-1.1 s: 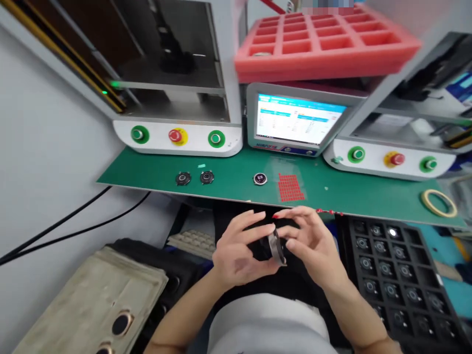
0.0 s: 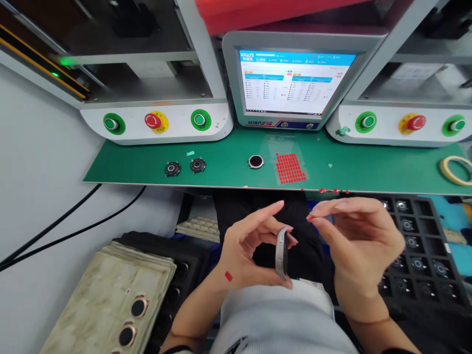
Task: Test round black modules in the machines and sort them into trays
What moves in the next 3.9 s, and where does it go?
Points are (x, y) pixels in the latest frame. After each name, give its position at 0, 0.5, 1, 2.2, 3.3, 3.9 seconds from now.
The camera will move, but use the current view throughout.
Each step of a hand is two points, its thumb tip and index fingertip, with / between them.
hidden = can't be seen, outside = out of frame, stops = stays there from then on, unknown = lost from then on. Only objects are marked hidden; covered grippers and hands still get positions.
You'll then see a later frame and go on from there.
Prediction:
round black watch module: (282, 255) (295, 260) (287, 254) (282, 243) (266, 225) (274, 228)
left hand: (299, 308)/(284, 207) (312, 308)/(298, 221) (305, 307)/(294, 222) (293, 259)/(288, 218) (266, 226)/(279, 225) (281, 232)/(288, 231)
right hand: (312, 215)/(336, 207) (299, 224)/(331, 202) (296, 224)/(303, 219) (289, 258)/(295, 256) (305, 222)/(307, 228) (277, 230)/(269, 210)

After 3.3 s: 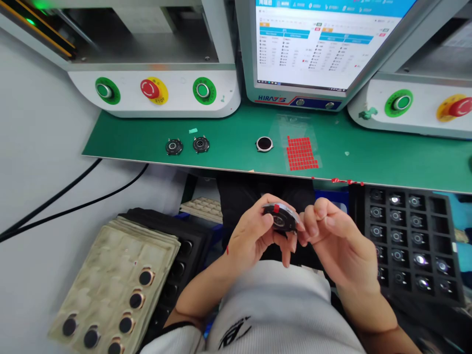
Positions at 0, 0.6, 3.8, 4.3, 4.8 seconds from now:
round black watch module: (280, 217) (287, 221) hidden hidden (300, 220)
left hand: (278, 216)/(293, 217) (294, 225)/(301, 224) unknown
right hand: (323, 216)/(322, 222) (290, 222)/(282, 199) unknown

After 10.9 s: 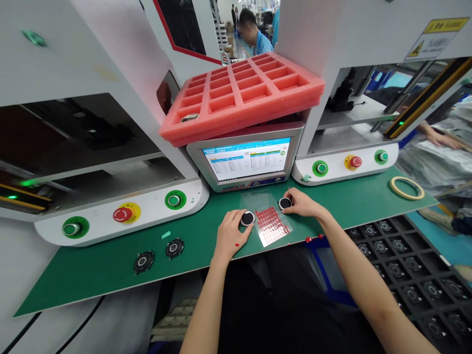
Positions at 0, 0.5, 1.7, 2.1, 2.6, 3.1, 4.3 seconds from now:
round black watch module: (248, 218) (248, 218) (247, 215) (246, 216) (246, 216) (246, 216) (222, 210)
round black watch module: hidden hidden hidden (115, 151) (140, 172) (165, 193) hidden
left hand: (250, 222)/(247, 212) (250, 222)/(247, 212) (248, 220)/(246, 207) (166, 188)/(167, 182) unknown
right hand: (283, 212)/(285, 201) (282, 211)/(285, 201) (283, 211)/(284, 201) (296, 201)/(296, 195) (342, 122)/(345, 125) (328, 108)/(325, 112) (283, 208)/(282, 197)

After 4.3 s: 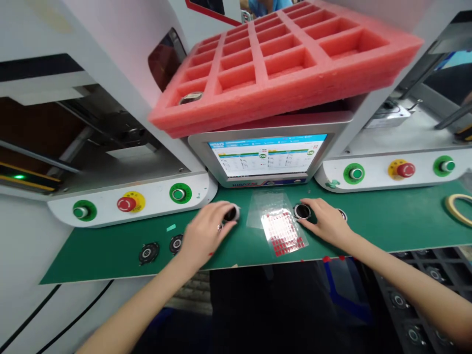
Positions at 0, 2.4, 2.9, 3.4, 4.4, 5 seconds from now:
round black watch module: (302, 211) hidden (392, 103) (392, 103) hidden hidden
round black watch module: (231, 213) hidden (125, 135) (125, 135) hidden hidden
round black watch module: hidden (215, 228) (215, 228) (218, 226) (249, 344) outside
right hand: (301, 216)/(301, 203) (377, 94)/(376, 92) (326, 161)/(328, 158) (265, 191)/(270, 185) (269, 353)/outside outside

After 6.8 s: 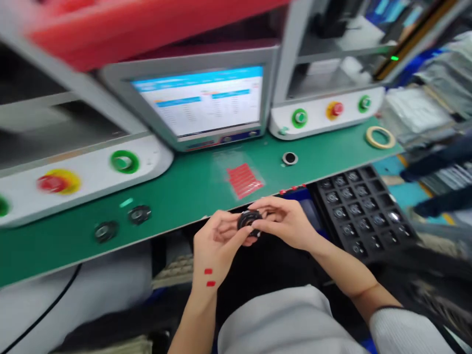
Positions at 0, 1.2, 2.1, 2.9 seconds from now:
round black watch module: (290, 158) (290, 158) (224, 250) (226, 260)
left hand: (254, 223)/(242, 220) (251, 222)/(250, 221) (221, 251)/(221, 243) (230, 265)/(218, 258)
right hand: (251, 229)/(248, 213) (337, 164)/(337, 161) (240, 258)/(229, 233) (240, 257)/(235, 260)

